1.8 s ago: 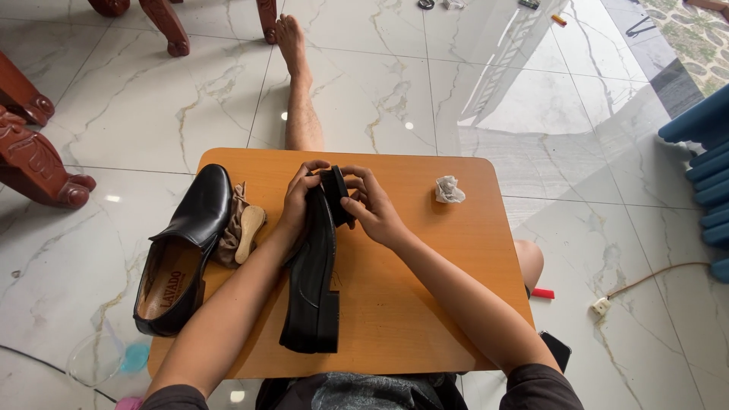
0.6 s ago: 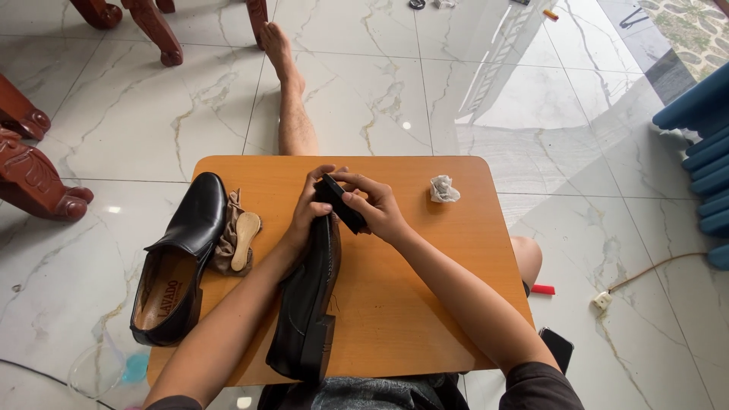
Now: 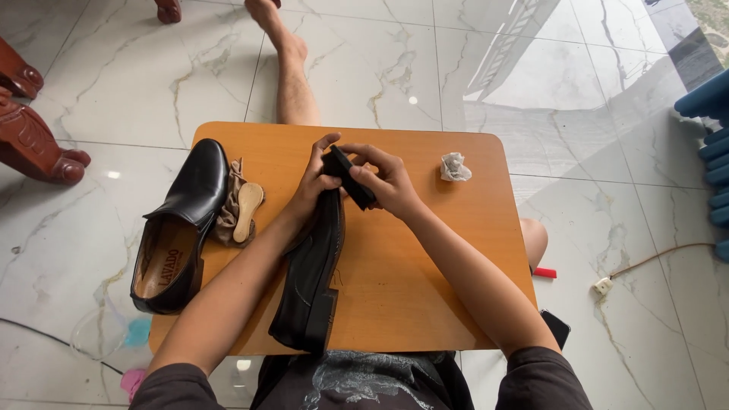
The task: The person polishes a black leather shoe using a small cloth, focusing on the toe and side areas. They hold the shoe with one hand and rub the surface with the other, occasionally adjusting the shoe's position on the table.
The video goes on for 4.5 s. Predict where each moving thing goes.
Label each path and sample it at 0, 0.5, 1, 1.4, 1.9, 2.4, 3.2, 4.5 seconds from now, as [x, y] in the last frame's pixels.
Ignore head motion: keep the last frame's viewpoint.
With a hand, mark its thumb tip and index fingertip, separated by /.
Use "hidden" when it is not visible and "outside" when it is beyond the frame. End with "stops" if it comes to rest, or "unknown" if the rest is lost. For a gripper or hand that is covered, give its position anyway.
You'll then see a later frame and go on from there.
black leather shoe: [311, 268] [314, 266] [311, 256] [314, 251] [313, 254] [305, 259] [308, 253] [302, 256]
black shoe polishing sponge: [350, 178] [347, 177] [345, 183] [342, 186] [349, 187] [342, 201] [340, 205] [335, 204]
left hand: [339, 177]/[334, 139] [335, 173]/[334, 132] [330, 172]/[331, 129] [329, 168]/[325, 128] [327, 153]/[337, 140] [314, 159]/[327, 137] [295, 156]/[305, 148] [313, 157]/[322, 143]
right hand: [354, 164]/[343, 146] [354, 165]/[356, 163] [349, 171]/[347, 156] [345, 176]/[353, 181] [347, 168]/[359, 188] [340, 187]/[350, 199] [335, 193]/[352, 206] [335, 189]/[350, 199]

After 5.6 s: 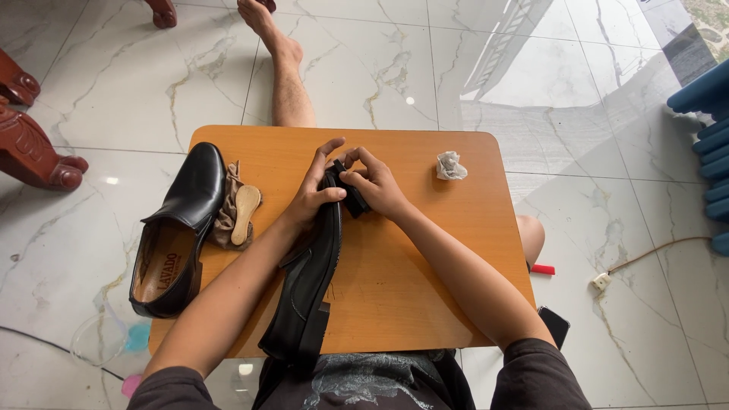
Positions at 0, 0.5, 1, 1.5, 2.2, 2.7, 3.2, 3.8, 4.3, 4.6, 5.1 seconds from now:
black leather shoe: [309, 277] [306, 278] [303, 275] [303, 278] [322, 287] [319, 286] [318, 285] [318, 287] [313, 287] stops
black shoe polishing sponge: [349, 190] [347, 190] [345, 196] [348, 216] [359, 220] [347, 207] [350, 209] [347, 205] [343, 213] stops
left hand: [344, 191]/[341, 141] [337, 186]/[331, 138] [334, 186]/[334, 137] [332, 188]/[333, 142] [330, 174]/[341, 145] [317, 171]/[341, 141] [310, 169]/[345, 140] stops
right hand: [345, 174]/[346, 165] [345, 173]/[346, 170] [337, 180]/[348, 190] [342, 198]/[354, 209] [349, 205]/[367, 210] [340, 187]/[353, 202] [342, 195]/[356, 210] [339, 184]/[349, 198] [335, 195]/[347, 206] [334, 193]/[349, 204] [338, 197]/[347, 209]

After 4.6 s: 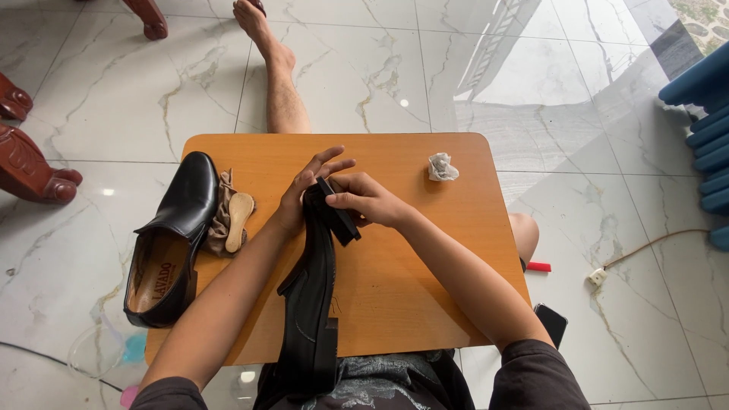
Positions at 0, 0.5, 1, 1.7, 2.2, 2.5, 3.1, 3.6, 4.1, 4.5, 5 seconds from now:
black leather shoe: [310, 292] [308, 292] [309, 289] [309, 290] [297, 298] [309, 286] [336, 284] stops
black shoe polishing sponge: [338, 212] [338, 216] [340, 212] [344, 232] [342, 246] [338, 221] [341, 211] stops
left hand: [304, 172]/[338, 146] [305, 171]/[336, 147] [300, 163]/[335, 145] [288, 170]/[331, 144] [318, 186]/[330, 192] [313, 169]/[306, 186] [308, 162]/[336, 157] [309, 161]/[335, 158] [315, 164]/[337, 160] stops
right hand: [327, 196]/[342, 206] [331, 199]/[340, 212] [335, 200]/[333, 210] [335, 214]/[355, 226] [338, 238]/[360, 238] [334, 204]/[354, 218] [337, 196]/[351, 205] [336, 191]/[350, 203] [335, 193]/[343, 205] stops

